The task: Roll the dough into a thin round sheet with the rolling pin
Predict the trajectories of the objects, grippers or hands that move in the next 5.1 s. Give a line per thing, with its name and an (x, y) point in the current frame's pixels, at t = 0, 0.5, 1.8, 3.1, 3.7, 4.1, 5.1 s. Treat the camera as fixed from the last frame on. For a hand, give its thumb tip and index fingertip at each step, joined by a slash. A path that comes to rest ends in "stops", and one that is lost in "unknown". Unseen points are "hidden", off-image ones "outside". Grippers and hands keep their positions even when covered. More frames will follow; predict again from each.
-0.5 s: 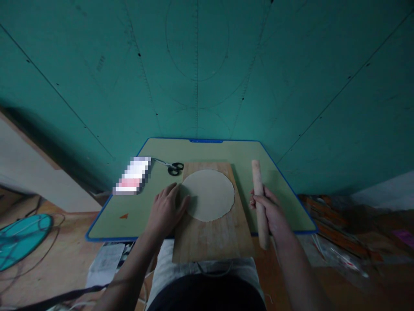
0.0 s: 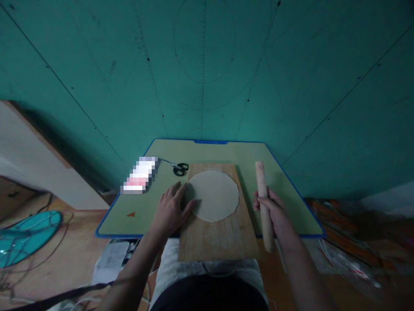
left hand: (193, 200)/(189, 183) (227, 199)/(217, 178) (241, 215)/(232, 188) (223, 200)/(217, 179) (209, 206)/(207, 188) (174, 191)/(175, 189) (179, 195)/(178, 186)
right hand: (256, 198)/(256, 193) (255, 198)/(253, 194) (252, 199)/(250, 196) stops

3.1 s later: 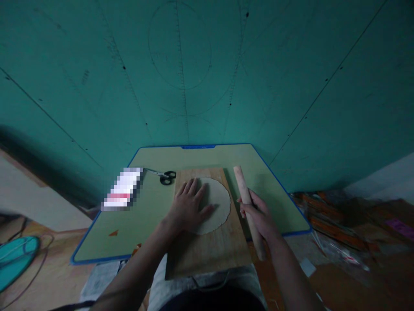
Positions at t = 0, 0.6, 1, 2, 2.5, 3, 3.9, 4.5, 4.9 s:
wooden rolling pin: (248, 211) (248, 212) (249, 211) (248, 212) (248, 212) (248, 212) (251, 220) (249, 211) (247, 212)
left hand: (213, 206)/(206, 185) (199, 213)/(196, 195) (161, 202)/(163, 199) (167, 205)/(167, 196) (149, 201)/(144, 192) (140, 204)/(142, 192) (94, 288)/(103, 268) (100, 294)/(107, 286) outside

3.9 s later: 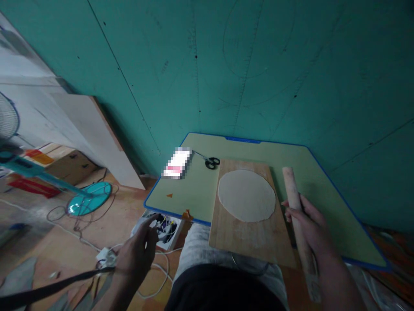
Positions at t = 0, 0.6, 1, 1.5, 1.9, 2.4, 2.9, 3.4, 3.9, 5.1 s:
wooden rolling pin: (299, 227) (298, 218) (297, 217) (296, 216) (297, 217) (297, 217) (296, 217) (294, 216) (265, 211) (236, 209)
left hand: (154, 230)/(158, 218) (158, 235)/(161, 232) (157, 254)/(159, 257) (179, 236)/(183, 220) (185, 237)/(196, 221) (200, 254)/(217, 237) (207, 264)/(230, 247) (197, 241)/(200, 240) (209, 213)/(209, 194) (214, 221)/(217, 212)
right hand: (286, 208)/(285, 203) (287, 208)/(284, 203) (288, 209)/(284, 203) (288, 209)/(284, 204) (288, 209)/(285, 204) (288, 208)/(284, 203) (289, 209)/(284, 202) (287, 206)/(286, 189) (266, 220)/(256, 203) (262, 184)/(271, 196)

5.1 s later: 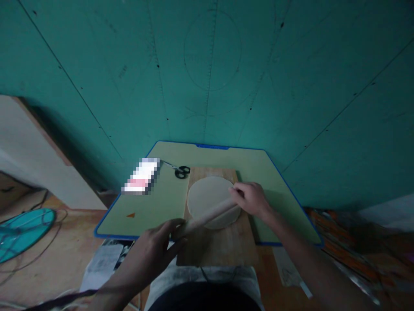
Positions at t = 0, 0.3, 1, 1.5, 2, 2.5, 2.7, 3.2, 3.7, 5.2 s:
wooden rolling pin: (206, 217) (213, 193) (209, 195) (222, 196) (216, 196) (217, 196) (207, 196) (229, 199) (220, 206) (262, 200)
left hand: (183, 235)/(186, 225) (205, 221)/(212, 194) (218, 227)/(225, 198) (249, 234)/(245, 209) (238, 228)/(244, 203) (221, 223)/(233, 203) (211, 223)/(218, 197) (270, 259)/(267, 217) (202, 202)/(202, 189) (193, 188)/(191, 190)
right hand: (229, 188)/(237, 198) (216, 158)/(216, 163) (193, 166)/(194, 163) (211, 167)/(207, 163) (203, 165)/(202, 162) (207, 165)/(208, 162) (194, 162)/(200, 163) (226, 169)/(224, 162) (210, 174)/(203, 166) (253, 172)/(256, 161)

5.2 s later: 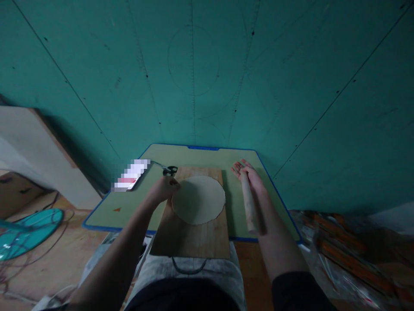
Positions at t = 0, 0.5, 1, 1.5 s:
left hand: (178, 186)/(178, 189) (193, 192)/(187, 180) (202, 197)/(192, 179) (202, 203)/(194, 183)

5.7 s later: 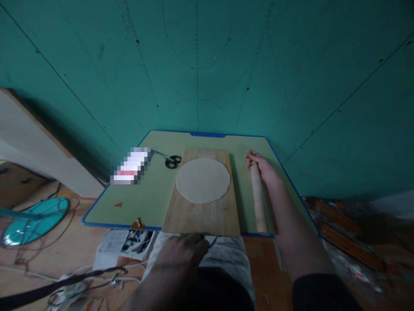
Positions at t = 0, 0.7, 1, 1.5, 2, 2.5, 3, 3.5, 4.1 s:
wooden rolling pin: (257, 194) (258, 194) (258, 194) (259, 193) (257, 197) (257, 198) (252, 200) (248, 192) (246, 190)
round dough sheet: (203, 180) (203, 180) (203, 180) (203, 180) (203, 180) (203, 180) (203, 177) (201, 171) (192, 158)
left hand: (198, 249)/(205, 252) (201, 240)/(203, 243) (201, 243)/(204, 247) (184, 249)/(196, 235) (199, 168)/(200, 166) (199, 155)/(198, 157) (202, 156)/(200, 158) (203, 148)/(204, 152) (199, 137)/(201, 140)
right hand: (244, 154)/(250, 152) (246, 157)/(250, 152) (245, 156)/(250, 152) (245, 156)/(250, 152) (245, 153)/(249, 150) (244, 154)/(249, 151) (241, 158)/(244, 155) (241, 159)/(236, 154) (221, 143)/(221, 146)

